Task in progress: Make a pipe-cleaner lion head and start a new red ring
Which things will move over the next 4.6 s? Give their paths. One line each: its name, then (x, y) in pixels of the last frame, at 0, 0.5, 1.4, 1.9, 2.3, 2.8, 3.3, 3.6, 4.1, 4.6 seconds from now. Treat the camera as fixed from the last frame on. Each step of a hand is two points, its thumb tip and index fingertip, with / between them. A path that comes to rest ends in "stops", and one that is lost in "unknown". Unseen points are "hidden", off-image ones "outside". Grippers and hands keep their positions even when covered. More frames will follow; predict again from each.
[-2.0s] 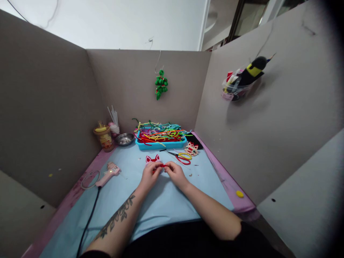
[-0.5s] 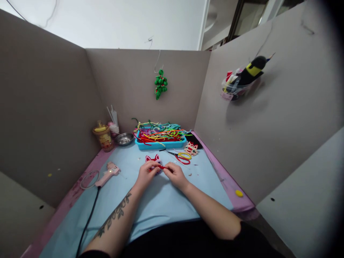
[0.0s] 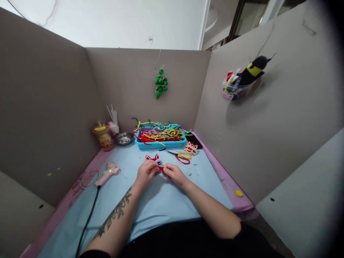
left hand: (157, 167)/(159, 168) (158, 167)/(159, 168) (157, 167)/(159, 167) (159, 168)/(160, 168) (160, 169)/(161, 168) (161, 170)/(162, 169) (161, 172)/(162, 171) (161, 172)/(162, 172) (158, 164)/(157, 167) (160, 167)/(159, 163)
right hand: (163, 170)/(163, 173) (164, 170)/(161, 169) (164, 169)/(162, 169) (162, 171)/(161, 167) (164, 170)/(161, 169) (164, 169)/(161, 172) (163, 169)/(163, 176) (163, 169)/(164, 178) (164, 169)/(163, 166) (164, 167)/(164, 168)

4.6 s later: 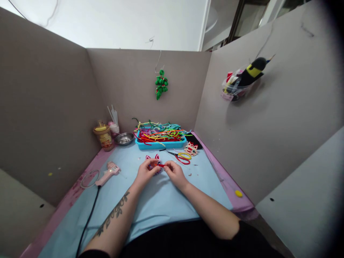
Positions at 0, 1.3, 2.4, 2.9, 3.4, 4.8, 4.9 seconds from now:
left hand: (160, 167)/(159, 163) (162, 166)/(162, 170) (163, 169)/(164, 162) (161, 166)/(160, 162) (162, 168)/(163, 167) stops

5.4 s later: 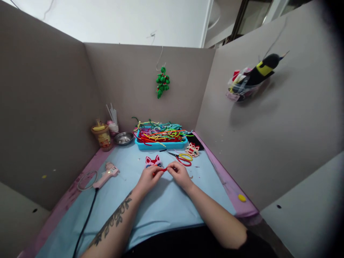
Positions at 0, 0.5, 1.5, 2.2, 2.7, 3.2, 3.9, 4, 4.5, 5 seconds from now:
small red pipe-cleaner piece: (163, 170) (150, 161) (142, 160) (143, 161) (139, 159) (146, 160) (160, 171) (159, 171) (141, 157) (140, 161)
pink pipe cleaner: hidden hidden (149, 130) (152, 117) (144, 116) (156, 156) (178, 169) (178, 169) (163, 146) (153, 122)
left hand: (163, 172)/(164, 171) (151, 161)/(152, 166) (141, 164)/(143, 163) (143, 164)/(144, 164) (139, 163)/(139, 161) (147, 160)/(146, 162) (161, 168)/(159, 169) (161, 168)/(158, 168) (143, 159)/(141, 160) (142, 165)/(143, 164)
right hand: (168, 168)/(167, 170) (168, 167)/(166, 166) (153, 131)/(151, 132) (160, 117)/(157, 115) (153, 118)/(151, 118) (164, 155)/(163, 157) (162, 174)/(160, 177) (162, 175)/(161, 178) (170, 148)/(169, 151) (161, 123)/(159, 122)

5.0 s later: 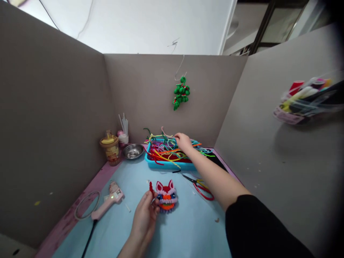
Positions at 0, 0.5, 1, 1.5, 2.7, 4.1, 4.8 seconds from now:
small red pipe-cleaner piece: (151, 188) (157, 191) (157, 191) (157, 190) hidden (174, 200) (178, 206)
teal pipe cleaner: hidden (164, 144) (171, 130) (183, 122) hidden (212, 251) (196, 244)
orange pipe cleaner: (193, 144) (193, 144) (167, 137) (177, 141) (196, 146) stops
right hand: (177, 137)/(174, 136) (164, 146)/(164, 144) (169, 132)/(171, 131) (183, 116)/(186, 114) (190, 142)/(190, 140) (182, 207)/(178, 206) (180, 204)/(182, 199)

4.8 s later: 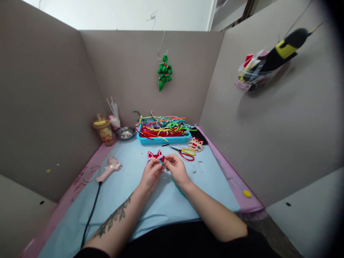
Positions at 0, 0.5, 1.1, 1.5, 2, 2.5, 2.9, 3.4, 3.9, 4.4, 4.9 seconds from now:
teal pipe cleaner: (175, 183) (178, 185) (177, 186) (177, 187) (177, 186) (178, 185) (179, 186) (180, 188) (179, 188) (179, 187) (183, 190)
right hand: (164, 161)/(166, 159) (164, 162)/(164, 159) (163, 164)/(162, 159) (162, 164)/(165, 167) (164, 162)/(167, 167) (164, 163)/(167, 163) (163, 164)/(164, 164) stops

